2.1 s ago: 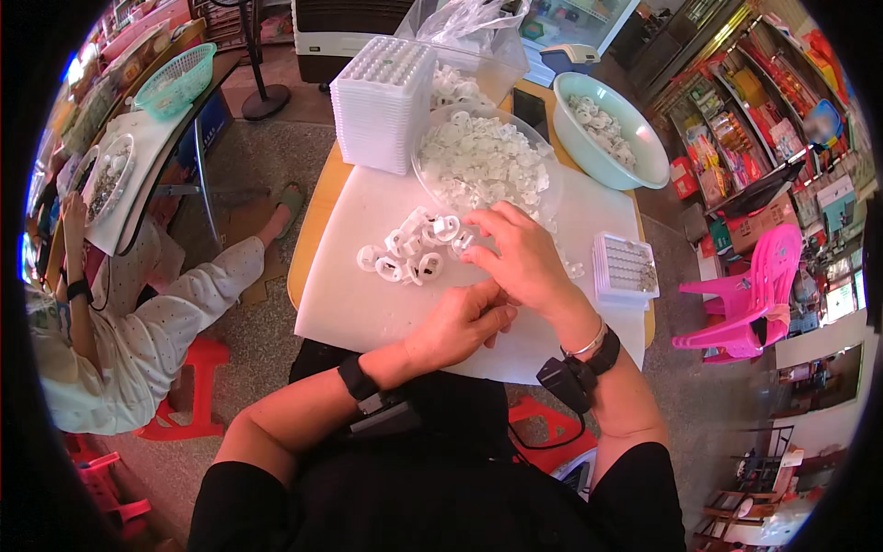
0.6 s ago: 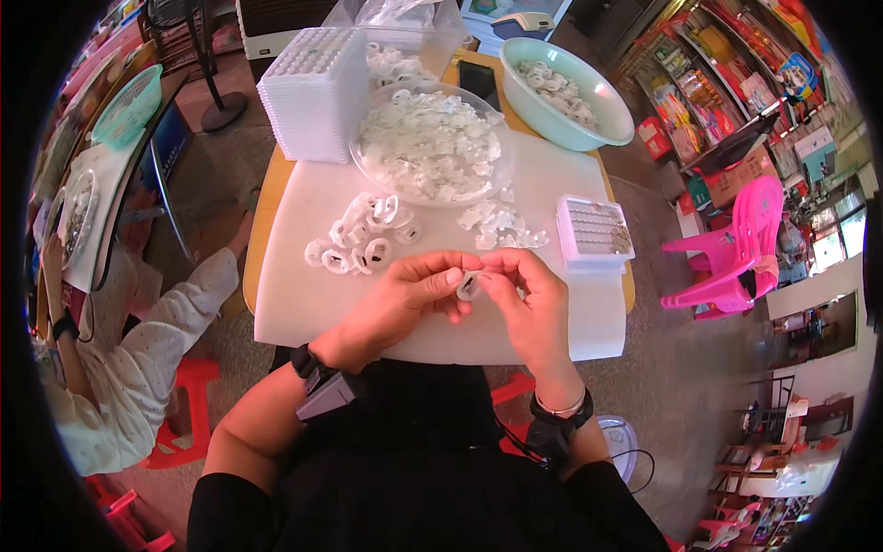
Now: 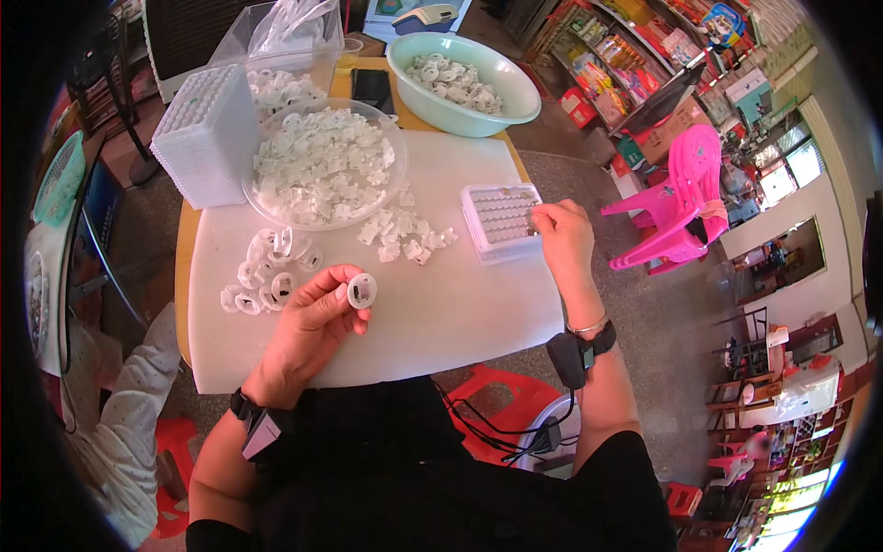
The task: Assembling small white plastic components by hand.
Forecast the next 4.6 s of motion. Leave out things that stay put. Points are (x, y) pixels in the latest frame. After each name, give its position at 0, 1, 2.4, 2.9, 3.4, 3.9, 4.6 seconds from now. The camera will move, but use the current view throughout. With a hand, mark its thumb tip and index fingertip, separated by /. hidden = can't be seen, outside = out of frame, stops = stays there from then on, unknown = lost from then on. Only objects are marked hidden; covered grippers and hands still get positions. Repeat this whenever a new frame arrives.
white round plastic housing: (362, 290) (368, 297) (368, 293) (366, 291) (377, 299) (377, 307) (374, 289)
tiny silver button battery: (531, 221) (370, 298) (370, 295) hidden hidden hidden hidden
left hand: (345, 285)/(361, 276) (351, 291)/(378, 284) (353, 288)/(375, 284) (350, 285)/(375, 281) (364, 292)/(388, 286) (367, 298)/(391, 294) (361, 285)/(385, 286)
right hand: (539, 215)/(539, 212) (382, 299)/(385, 291) (484, 216)/(487, 212) (385, 291)/(382, 281) (389, 297)/(384, 281) (384, 305)/(378, 292) (388, 300)/(388, 278)

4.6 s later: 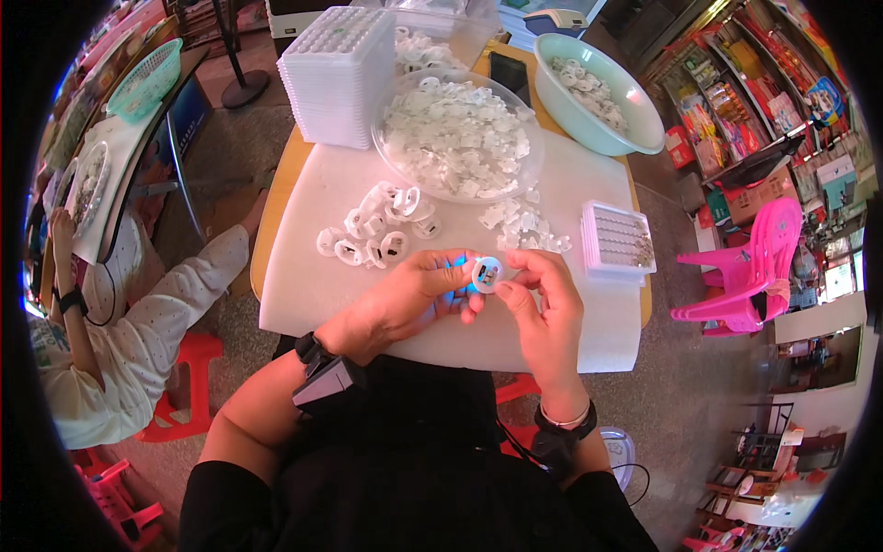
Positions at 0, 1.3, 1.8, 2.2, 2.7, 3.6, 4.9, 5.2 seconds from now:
white round plastic housing: (487, 273) (495, 278) (478, 267) (481, 270) (481, 269) (487, 281) (506, 291) (499, 286)
small white plastic cover: hidden hidden (534, 251) (513, 260) (509, 292) (494, 279) (506, 289) (499, 283)
left hand: (477, 265)/(496, 273) (486, 277)/(505, 269) (465, 265)/(486, 260) (466, 269)/(487, 264) (465, 264)/(487, 259) (474, 277)/(497, 266) (496, 300)/(498, 288) (488, 290)/(488, 280)
right hand: (500, 288)/(506, 266) (516, 280)/(508, 273) (544, 246)/(547, 242) (522, 266)/(523, 264) (521, 310)/(524, 290) (504, 300)/(507, 281) (516, 300)/(514, 286) (511, 294)/(508, 280)

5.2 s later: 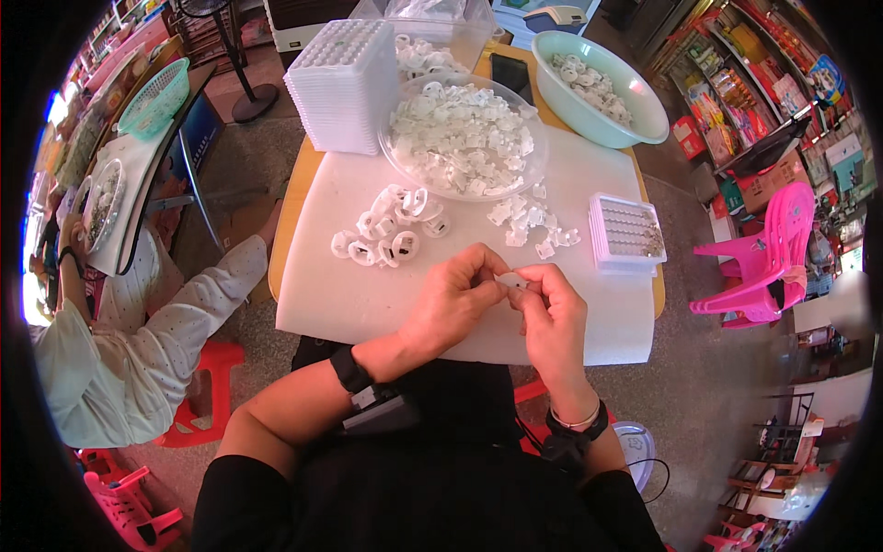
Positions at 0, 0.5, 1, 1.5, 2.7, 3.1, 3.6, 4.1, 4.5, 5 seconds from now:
white round plastic housing: (510, 282) (510, 269) (489, 233) (517, 230) hidden hidden hidden hidden hidden hidden
white round plastic housing: hidden hidden hidden hidden (492, 241) (516, 261) (526, 247) (518, 249) (497, 254) (508, 254)
small white plastic cover: (510, 279) (511, 265) (489, 232) (517, 228) hidden hidden hidden hidden hidden hidden
left hand: (500, 286)/(499, 277) (504, 274)/(505, 263) (476, 237)/(478, 232) (470, 255)/(475, 240) (463, 233)/(485, 232) (498, 243)/(516, 248) (504, 246)/(522, 237) (500, 247)/(525, 238) (487, 247)/(505, 248) (497, 251)/(514, 251)
right hand: (523, 289)/(519, 276) (521, 278)/(518, 254) (501, 244)/(499, 226) (529, 236)/(521, 219) (509, 240)/(503, 231) (529, 255)/(527, 241) (543, 245)/(540, 245) (532, 257)/(529, 268) (656, 247)/(657, 242) (655, 235)/(654, 236)

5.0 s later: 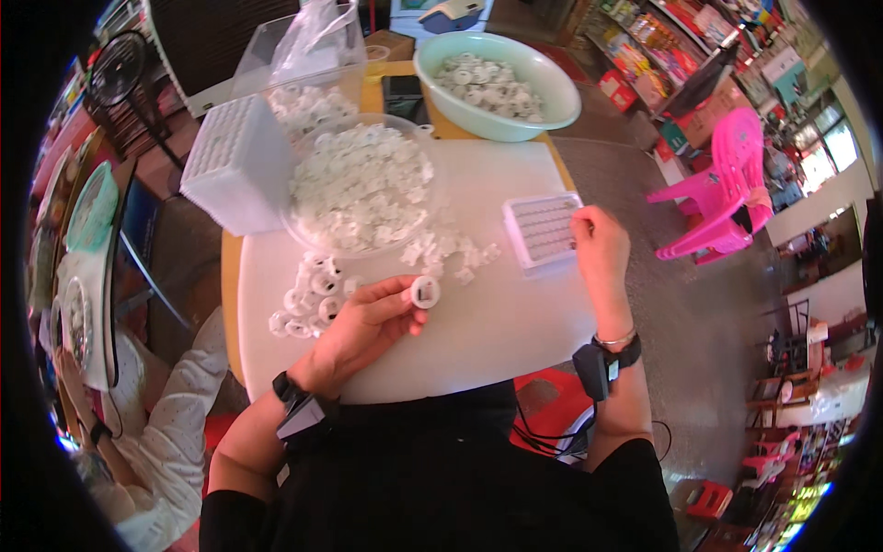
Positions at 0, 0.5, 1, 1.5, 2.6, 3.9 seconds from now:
tiny silver button battery: (574, 225) (446, 296) (443, 289) (425, 295) (433, 304) (431, 304)
right hand: (581, 220)/(580, 221) (457, 298)/(454, 296) (452, 291)/(453, 286) (438, 292)/(434, 283) (437, 297)/(442, 287) (438, 304)/(444, 297)

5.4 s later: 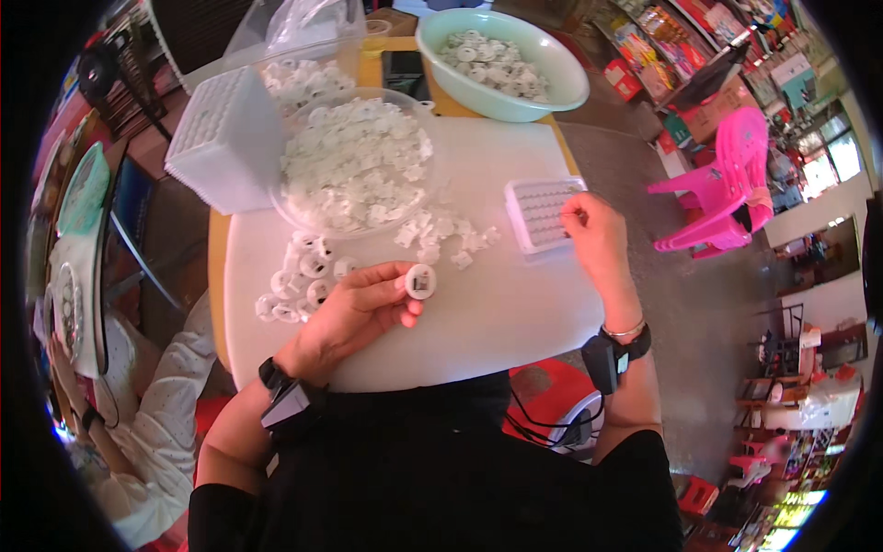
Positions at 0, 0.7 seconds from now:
right hand: (563, 216)/(563, 212) (437, 286)/(425, 273)

